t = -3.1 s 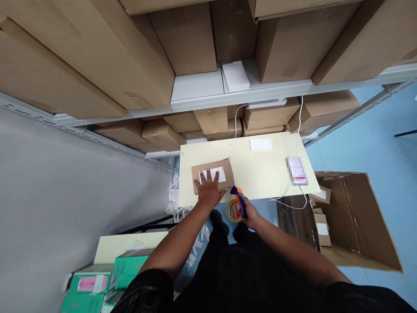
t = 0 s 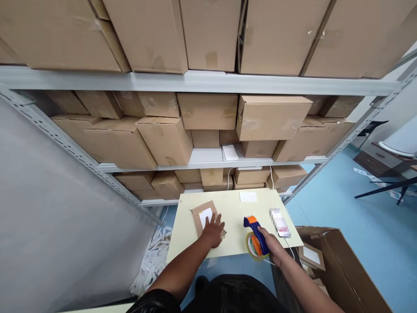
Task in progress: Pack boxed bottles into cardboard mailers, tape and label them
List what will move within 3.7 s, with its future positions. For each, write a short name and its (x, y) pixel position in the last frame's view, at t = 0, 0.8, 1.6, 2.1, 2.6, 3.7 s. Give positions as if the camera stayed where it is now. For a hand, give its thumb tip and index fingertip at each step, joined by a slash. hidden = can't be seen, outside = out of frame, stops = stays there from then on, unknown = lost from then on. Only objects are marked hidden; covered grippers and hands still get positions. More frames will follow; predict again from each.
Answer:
flat cardboard mailer: (208, 220) (205, 226) (205, 223) (210, 223) (215, 223) (216, 210)
orange and blue tape dispenser: (256, 237) (205, 159) (207, 154) stops
left hand: (223, 241)/(225, 224) (186, 252)/(191, 239) (191, 228)/(195, 219) (199, 214)/(200, 207) (203, 205)/(203, 213) (228, 209)/(228, 211)
right hand: (258, 226)/(255, 236) (202, 163)/(207, 160) (207, 159)/(211, 155) (226, 221)/(221, 234) (229, 201)/(229, 212) (244, 228)/(243, 232)

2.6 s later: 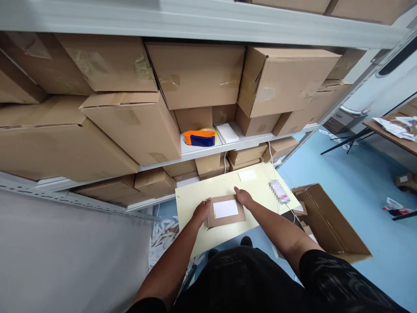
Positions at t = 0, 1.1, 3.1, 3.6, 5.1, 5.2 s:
flat cardboard mailer: (225, 210) (224, 199) (221, 201) stops
left hand: (209, 197)/(210, 205) (238, 195)/(238, 196) (254, 168)/(253, 168) stops
right hand: (236, 186)/(236, 196) (254, 207)/(253, 211) (258, 165)/(256, 161) (259, 163)/(259, 165) (266, 165)/(265, 169) (266, 165)/(265, 168)

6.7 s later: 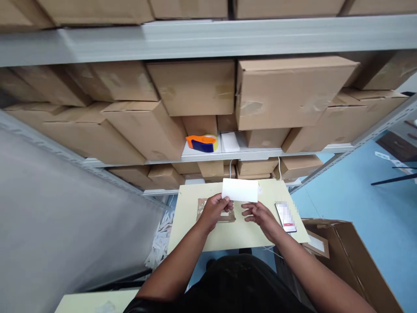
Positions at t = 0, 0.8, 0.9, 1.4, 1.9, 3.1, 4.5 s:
white adhesive label: (240, 190) (204, 226) (205, 228) (201, 267) (197, 242) (197, 237) (191, 244)
left hand: (230, 197)/(231, 203) (185, 248)/(186, 250) (185, 250)/(186, 253) (168, 244)/(180, 255) (173, 249)/(182, 250) (168, 251)/(172, 252) (188, 240)/(189, 244)
right hand: (251, 208)/(246, 201) (197, 236)/(204, 235) (197, 238)/(203, 237) (198, 262)/(197, 245) (178, 275)/(186, 250) (188, 249)/(192, 241) (193, 235)/(192, 241)

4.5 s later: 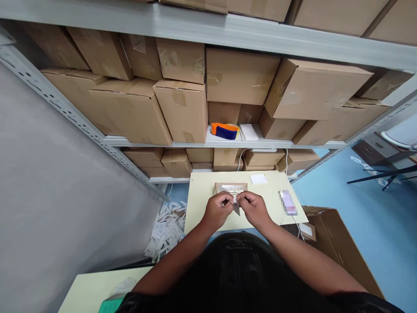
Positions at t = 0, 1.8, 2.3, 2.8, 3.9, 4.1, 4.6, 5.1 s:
white adhesive label: (236, 205) (412, 212) outside (392, 204) (238, 188) (234, 190) stops
right hand: (238, 198)/(236, 203) outside outside (402, 216)/(394, 216) (251, 191)/(250, 190) (245, 192)/(243, 191) (242, 194)/(240, 191) (241, 193)/(239, 188)

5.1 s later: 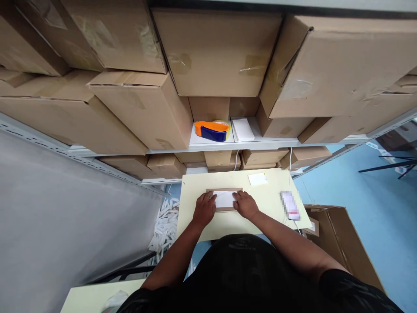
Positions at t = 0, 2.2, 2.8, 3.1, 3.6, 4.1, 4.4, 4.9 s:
flat cardboard mailer: (224, 200) (400, 242) (362, 242) (346, 242) hidden hidden hidden hidden
white adhesive label: (224, 199) (396, 239) hidden hidden hidden hidden hidden hidden
left hand: (214, 204)/(218, 196) (389, 221)/(375, 213) (345, 198)/(331, 196) (280, 198)/(271, 197) (215, 223)/(214, 221) (214, 286)/(215, 281) outside outside
right hand: (236, 203)/(233, 195) outside/(412, 271) unknown

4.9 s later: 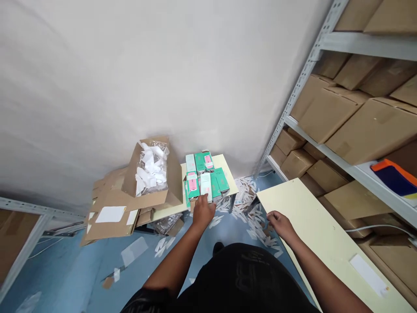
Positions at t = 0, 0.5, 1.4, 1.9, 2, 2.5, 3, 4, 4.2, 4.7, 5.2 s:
green and white bottle box: (206, 186) (207, 180) (286, 206) (341, 236) (341, 237) (336, 228) (341, 240) (349, 241) (344, 238) (342, 238) (340, 237)
left hand: (215, 203)/(209, 194) (214, 191)/(204, 179) (287, 203)/(288, 208) (339, 224)/(336, 233) (340, 239)/(332, 234) (340, 239)/(334, 229) (339, 240)/(340, 229) (339, 232)/(351, 236) (338, 236)/(352, 230) (333, 242)/(352, 235) (332, 242)/(353, 238)

